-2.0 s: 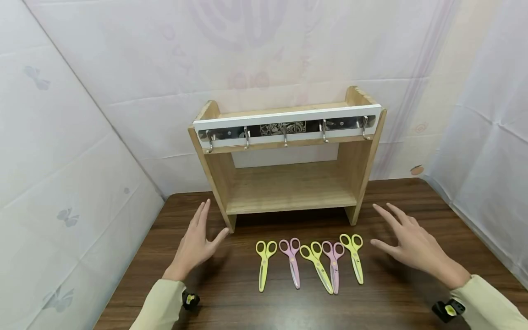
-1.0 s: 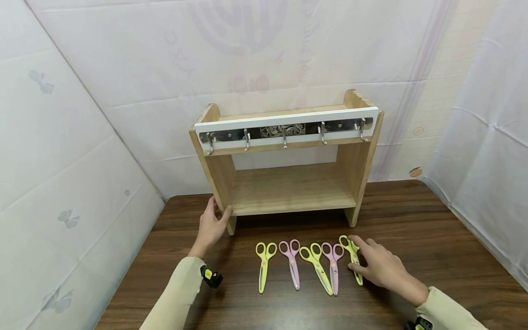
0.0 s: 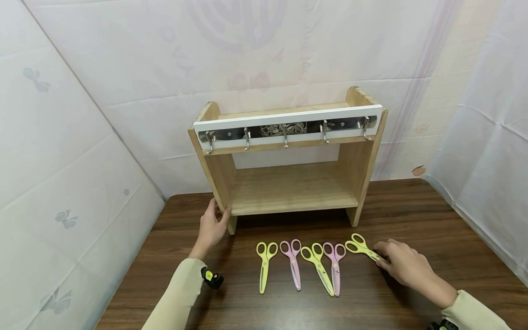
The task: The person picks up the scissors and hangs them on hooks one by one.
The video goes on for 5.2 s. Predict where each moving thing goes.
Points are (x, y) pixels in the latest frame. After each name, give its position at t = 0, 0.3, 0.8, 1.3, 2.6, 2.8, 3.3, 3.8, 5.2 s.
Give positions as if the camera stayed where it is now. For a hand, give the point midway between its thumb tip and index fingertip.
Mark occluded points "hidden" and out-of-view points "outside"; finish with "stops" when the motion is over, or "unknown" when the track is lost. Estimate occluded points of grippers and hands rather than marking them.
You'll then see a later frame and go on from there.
yellow scissors: (366, 251) (367, 250) (367, 249) (368, 244) (374, 157) (371, 155) (366, 156) (364, 157) (360, 158)
right hand: (368, 258) (371, 260) (373, 261) (376, 254) (378, 167) (373, 164) (368, 166) (362, 167) (360, 179)

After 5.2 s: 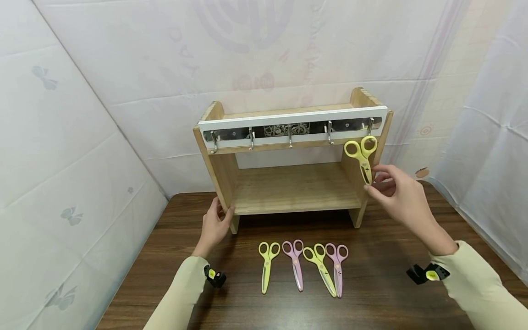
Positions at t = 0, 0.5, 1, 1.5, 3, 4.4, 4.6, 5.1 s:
pink scissors: (337, 265) (337, 265) (337, 265) (338, 265) (352, 258) (346, 190) (341, 177) (330, 160)
right hand: (363, 180) (350, 223) (330, 258) (329, 265) (357, 267) (350, 198) (344, 185) (331, 173)

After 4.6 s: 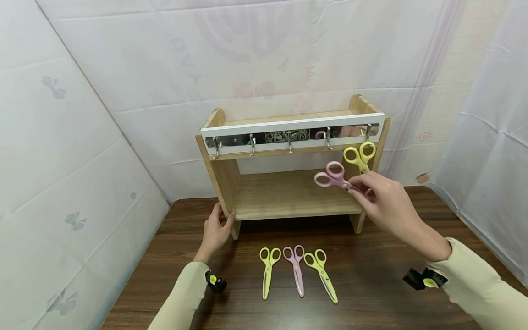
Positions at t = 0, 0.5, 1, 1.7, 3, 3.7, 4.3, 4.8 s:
pink scissors: (340, 182) (330, 165) (328, 166) stops
right hand: (344, 190) (330, 177) (327, 178) (326, 179) (325, 197) (321, 234) (316, 258) (317, 273)

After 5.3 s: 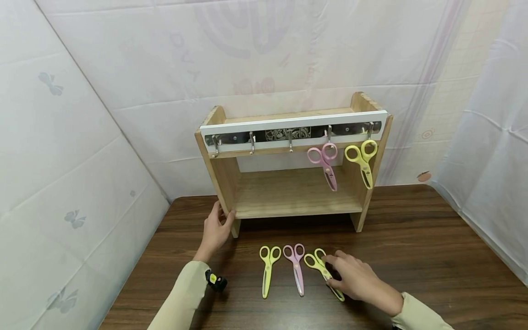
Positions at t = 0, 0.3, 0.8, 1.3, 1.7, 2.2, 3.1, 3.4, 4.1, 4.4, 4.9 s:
yellow scissors: (323, 270) (327, 267) (335, 265) (334, 260) (334, 260) (333, 260) (336, 239) (332, 222) (312, 189) (301, 176) (292, 170)
right hand: (318, 274) (327, 271) (341, 275) (340, 270) (340, 267) (340, 267) (343, 243) (340, 225) (320, 195) (308, 185) (294, 182)

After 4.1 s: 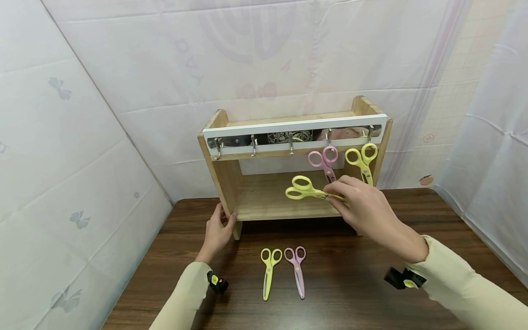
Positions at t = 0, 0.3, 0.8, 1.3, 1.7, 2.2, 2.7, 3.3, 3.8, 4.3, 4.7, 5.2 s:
yellow scissors: (313, 192) (302, 178) (293, 172) stops
right hand: (320, 197) (309, 188) (294, 184) (293, 186) (294, 185) (292, 186) (289, 184) (290, 183) (289, 185) (289, 201) (292, 221) (283, 257)

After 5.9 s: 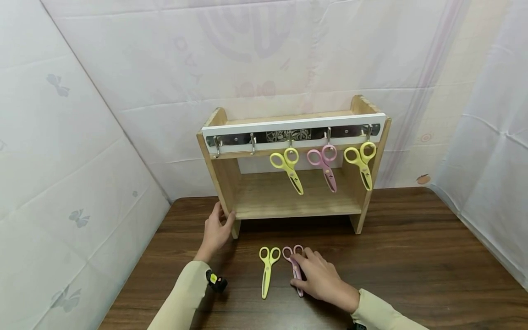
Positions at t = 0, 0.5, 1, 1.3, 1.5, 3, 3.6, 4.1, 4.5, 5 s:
pink scissors: (295, 266) (295, 267) (297, 267) (298, 265) (302, 264) (304, 250) (282, 207) (261, 173) stops
right hand: (284, 274) (298, 269) (302, 271) (305, 270) (310, 270) (312, 253) (291, 210) (266, 187) (262, 189) (261, 190)

